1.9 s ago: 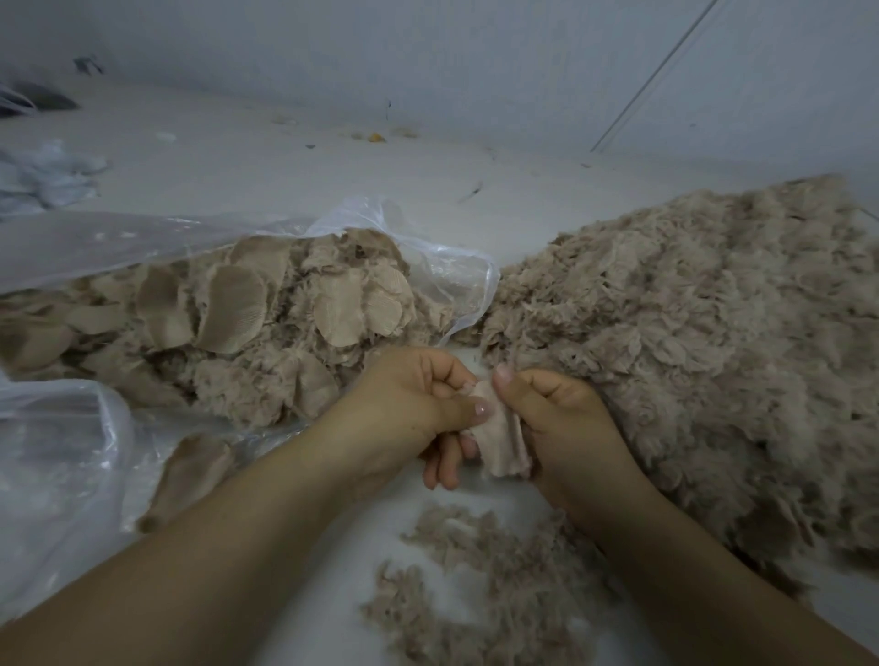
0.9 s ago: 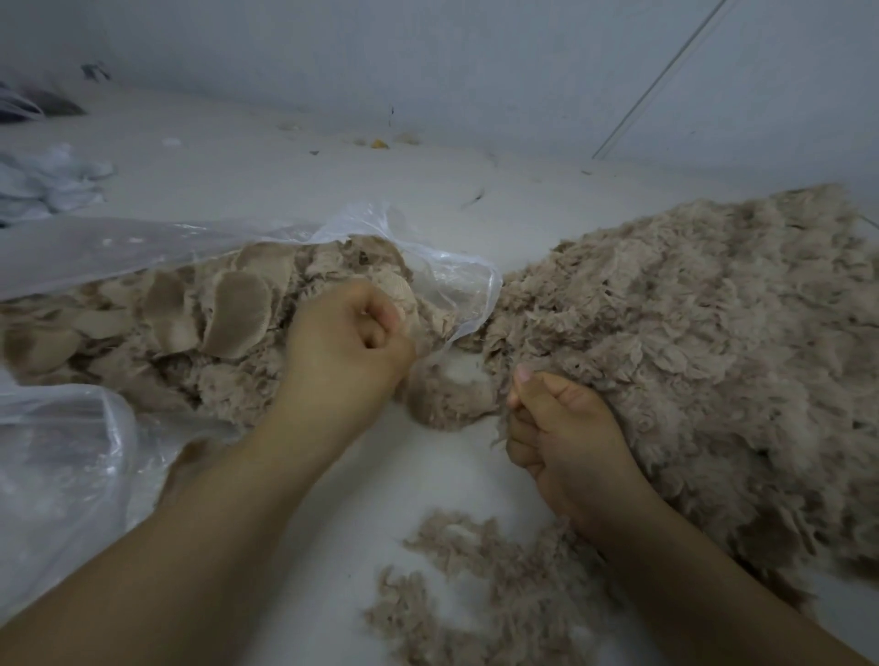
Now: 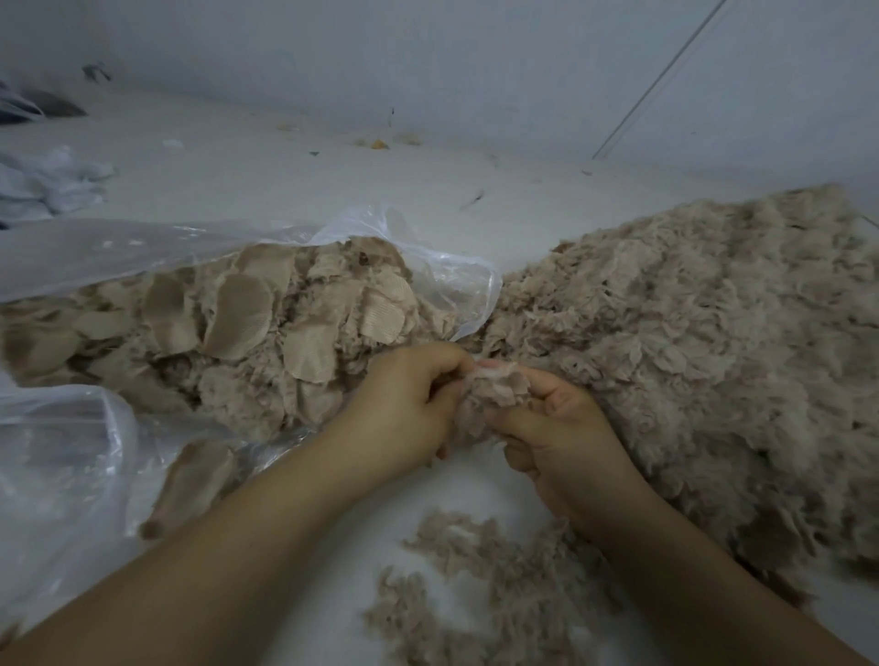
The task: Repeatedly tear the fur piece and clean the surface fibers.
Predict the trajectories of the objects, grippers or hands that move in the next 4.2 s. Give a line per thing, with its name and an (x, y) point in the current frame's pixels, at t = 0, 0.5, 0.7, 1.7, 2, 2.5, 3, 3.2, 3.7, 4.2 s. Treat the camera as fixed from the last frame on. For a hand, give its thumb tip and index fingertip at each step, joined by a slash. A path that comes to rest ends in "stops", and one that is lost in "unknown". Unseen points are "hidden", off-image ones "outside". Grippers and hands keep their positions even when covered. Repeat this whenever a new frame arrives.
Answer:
small tan fur piece: (492, 393) (482, 399) (489, 402) (484, 392) (501, 422) (498, 417) (504, 410) (502, 407) (496, 416) hidden
small tan fur piece: hidden (442, 382) (439, 383) hidden hidden (466, 425) stops
left hand: (456, 378)/(472, 399) (420, 356)/(418, 369) (406, 356)/(412, 363) (466, 366)/(465, 393) (484, 385)/(465, 399) (460, 394)/(430, 420) (494, 461)/(466, 479) (486, 511)/(482, 494) (466, 378)/(489, 372) (330, 329)/(327, 302)
right hand: (483, 403)/(473, 374) (518, 370)/(519, 414) (519, 367)/(495, 395) (491, 381)/(496, 407) (498, 378)/(475, 401) (505, 377)/(484, 401) (515, 371)/(487, 390) (513, 372)/(482, 384) (508, 372)/(482, 404) (513, 373)/(480, 386)

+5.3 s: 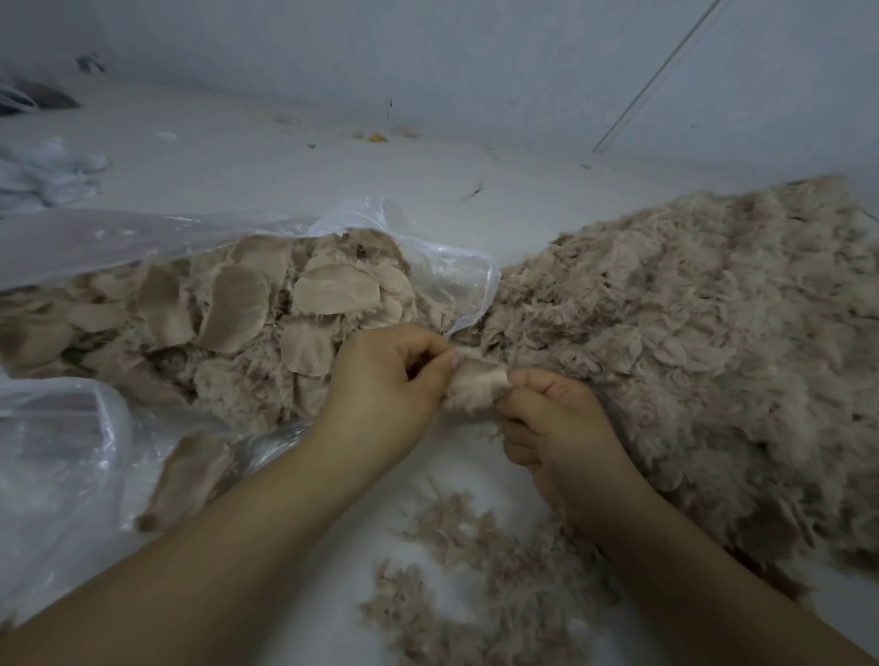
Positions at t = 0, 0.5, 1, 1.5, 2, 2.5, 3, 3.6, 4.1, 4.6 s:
large tan fur sheet: (702, 350) (702, 350) (702, 350) (702, 350) (702, 350) (702, 350) (702, 350) (702, 350) (702, 350) (737, 352)
small tan fur piece: (475, 384) (484, 390) (482, 381) (492, 393) (505, 394) (483, 397) (476, 395) (479, 345) hidden hidden
left hand: (453, 351)/(455, 375) (465, 359)/(468, 379) (482, 408)/(470, 415) (456, 367)/(451, 402) (480, 476)/(480, 476) (450, 352)/(456, 386) (445, 361)/(459, 391) (456, 349)/(481, 345) (349, 312)/(342, 295) (566, 317)/(558, 298)
right hand: (491, 395)/(490, 405) (499, 396)/(510, 406) (491, 379)/(487, 396) (504, 372)/(490, 399) (509, 365)/(502, 409) (496, 374)/(500, 412) (484, 379)/(489, 417) (516, 361)/(492, 394) (535, 353)/(492, 380) (564, 343)/(536, 384)

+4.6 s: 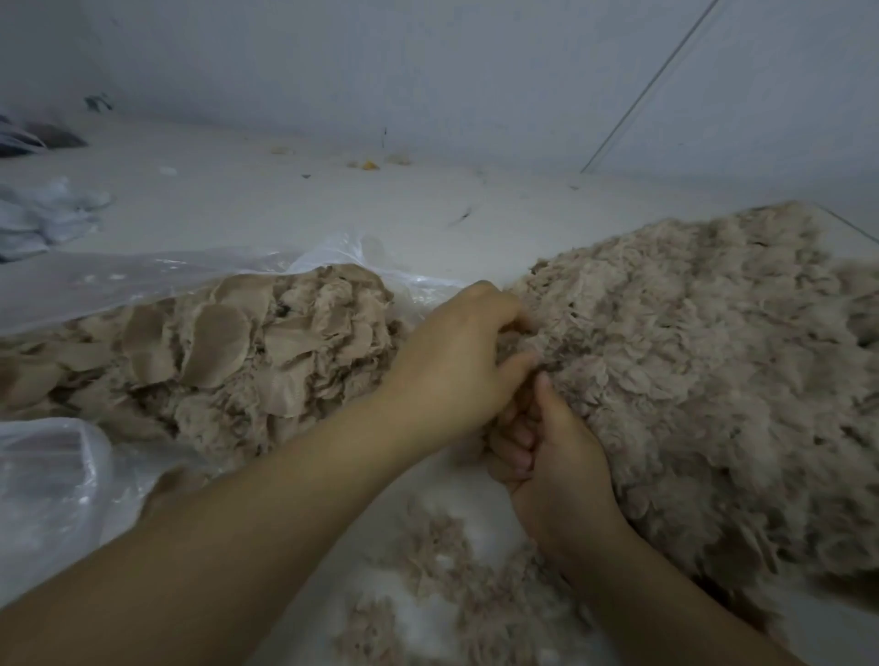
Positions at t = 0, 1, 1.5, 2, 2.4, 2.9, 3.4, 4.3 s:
large tan fur sheet: (698, 378) (676, 376) (676, 376) (676, 376) (676, 376) (676, 376) (676, 376) (700, 381)
small tan fur piece: (529, 346) (468, 376) (483, 396) (445, 436) (464, 418) (372, 376) (292, 340) (292, 340)
left hand: (535, 346)/(528, 327) (441, 377)/(455, 373) (466, 398)/(471, 402) (451, 375)/(453, 400) (461, 396)/(461, 378) (320, 385)/(328, 380) (464, 400)/(501, 385) (550, 313)/(524, 303)
right hand: (536, 370)/(508, 412) (514, 373)/(478, 380) (489, 380)/(480, 403) (463, 408)/(453, 424) (491, 394)/(467, 410) (489, 394)/(465, 402) (504, 381)/(489, 409) (555, 371)/(522, 407)

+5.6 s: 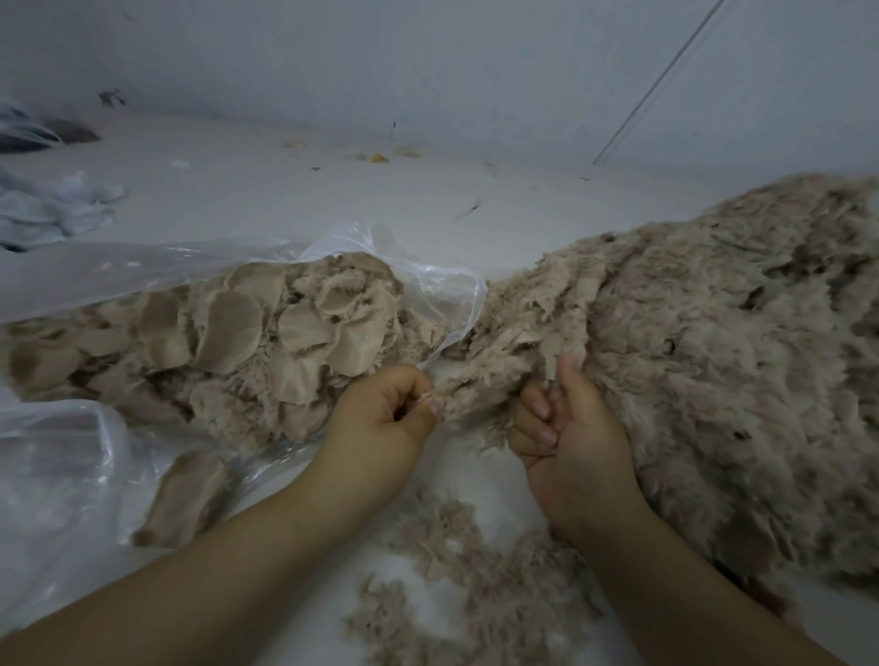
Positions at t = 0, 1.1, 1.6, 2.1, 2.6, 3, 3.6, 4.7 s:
small tan fur piece: hidden hidden hidden hidden hidden hidden (481, 378) (489, 406)
left hand: (428, 398)/(422, 424) (519, 369)/(511, 360) (455, 383)/(470, 395) (500, 400)/(510, 367) (492, 430)/(493, 403) (478, 379)/(505, 367) (447, 372)/(482, 348) (500, 400)/(493, 392)
right hand: (557, 353)/(549, 381) (530, 369)/(532, 377) (522, 367)/(506, 337) (503, 377)/(497, 382) (560, 358)/(508, 340) (513, 370)/(492, 351) (523, 367)/(493, 354) (490, 389)/(470, 400)

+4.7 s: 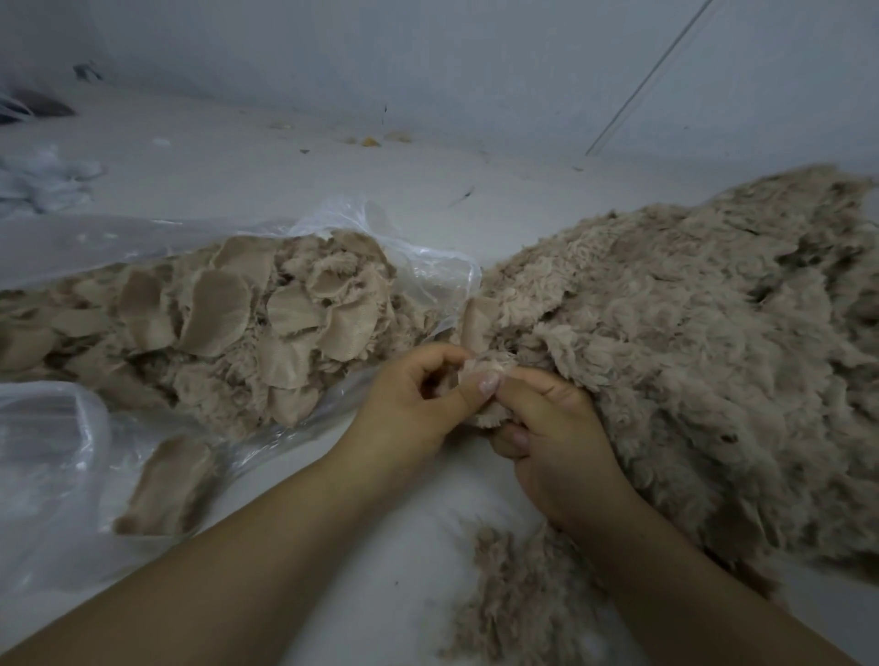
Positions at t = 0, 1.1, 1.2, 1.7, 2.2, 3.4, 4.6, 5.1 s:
large tan fur sheet: (698, 360) (698, 360) (698, 360) (698, 360) (698, 360) (698, 360) (698, 360) (679, 361)
small tan fur piece: (485, 390) (471, 381) (478, 376) (450, 392) (467, 421) (420, 360) hidden hidden
small tan fur piece: (477, 323) (477, 323) (477, 323) (477, 323) (477, 323) (477, 323) (477, 323) (470, 353)
left hand: (496, 384)/(489, 376) (473, 382)/(463, 385) (469, 381)/(460, 359) (460, 388)/(450, 347) (463, 378)/(447, 348) (410, 332)/(428, 326) (355, 347)/(354, 354) (448, 344)/(457, 357)
right hand: (486, 374)/(465, 384) (474, 372)/(474, 385) (483, 382)/(495, 395) (502, 358)/(477, 393) (474, 389)/(480, 393) (484, 375)/(499, 394) (465, 395)/(477, 410) (454, 393)/(459, 414)

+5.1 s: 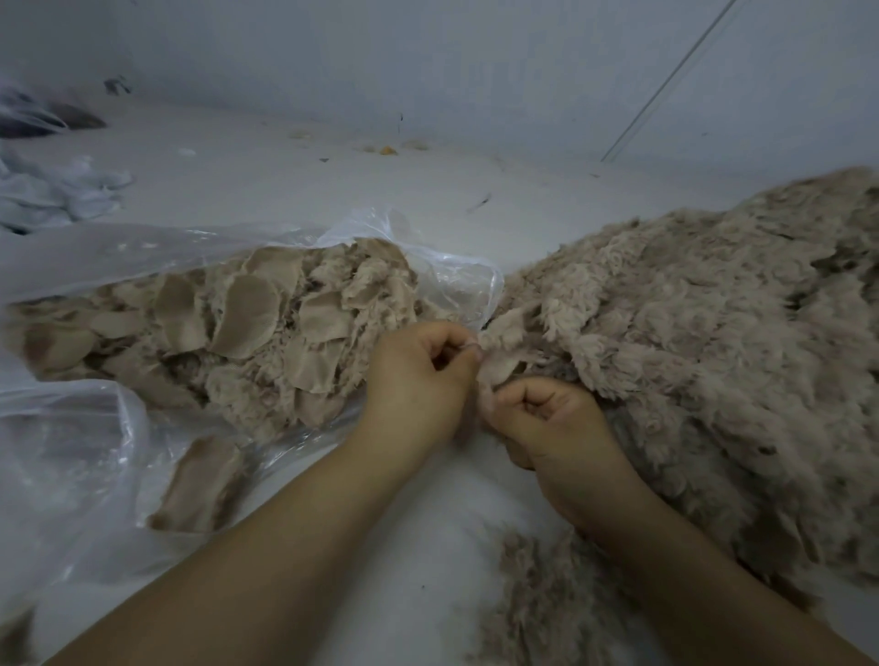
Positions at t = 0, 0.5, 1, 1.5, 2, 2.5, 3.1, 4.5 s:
small tan fur piece: (499, 357) (503, 408) (506, 390) (497, 418) (475, 384) (499, 388) (511, 395) (354, 309)
left hand: (472, 349)/(481, 362) (479, 405)/(485, 411) (520, 390)/(494, 384) (494, 396)/(492, 427) (467, 362)/(453, 403) (470, 358)/(462, 379) (507, 412)/(477, 414) (459, 373)/(470, 346)
right hand: (479, 397)/(484, 418) (512, 374)/(511, 381) (496, 398)/(490, 383) (518, 367)/(518, 389) (534, 353)/(520, 387) (524, 366)/(498, 373) (524, 366)/(507, 387) (585, 341)/(522, 387)

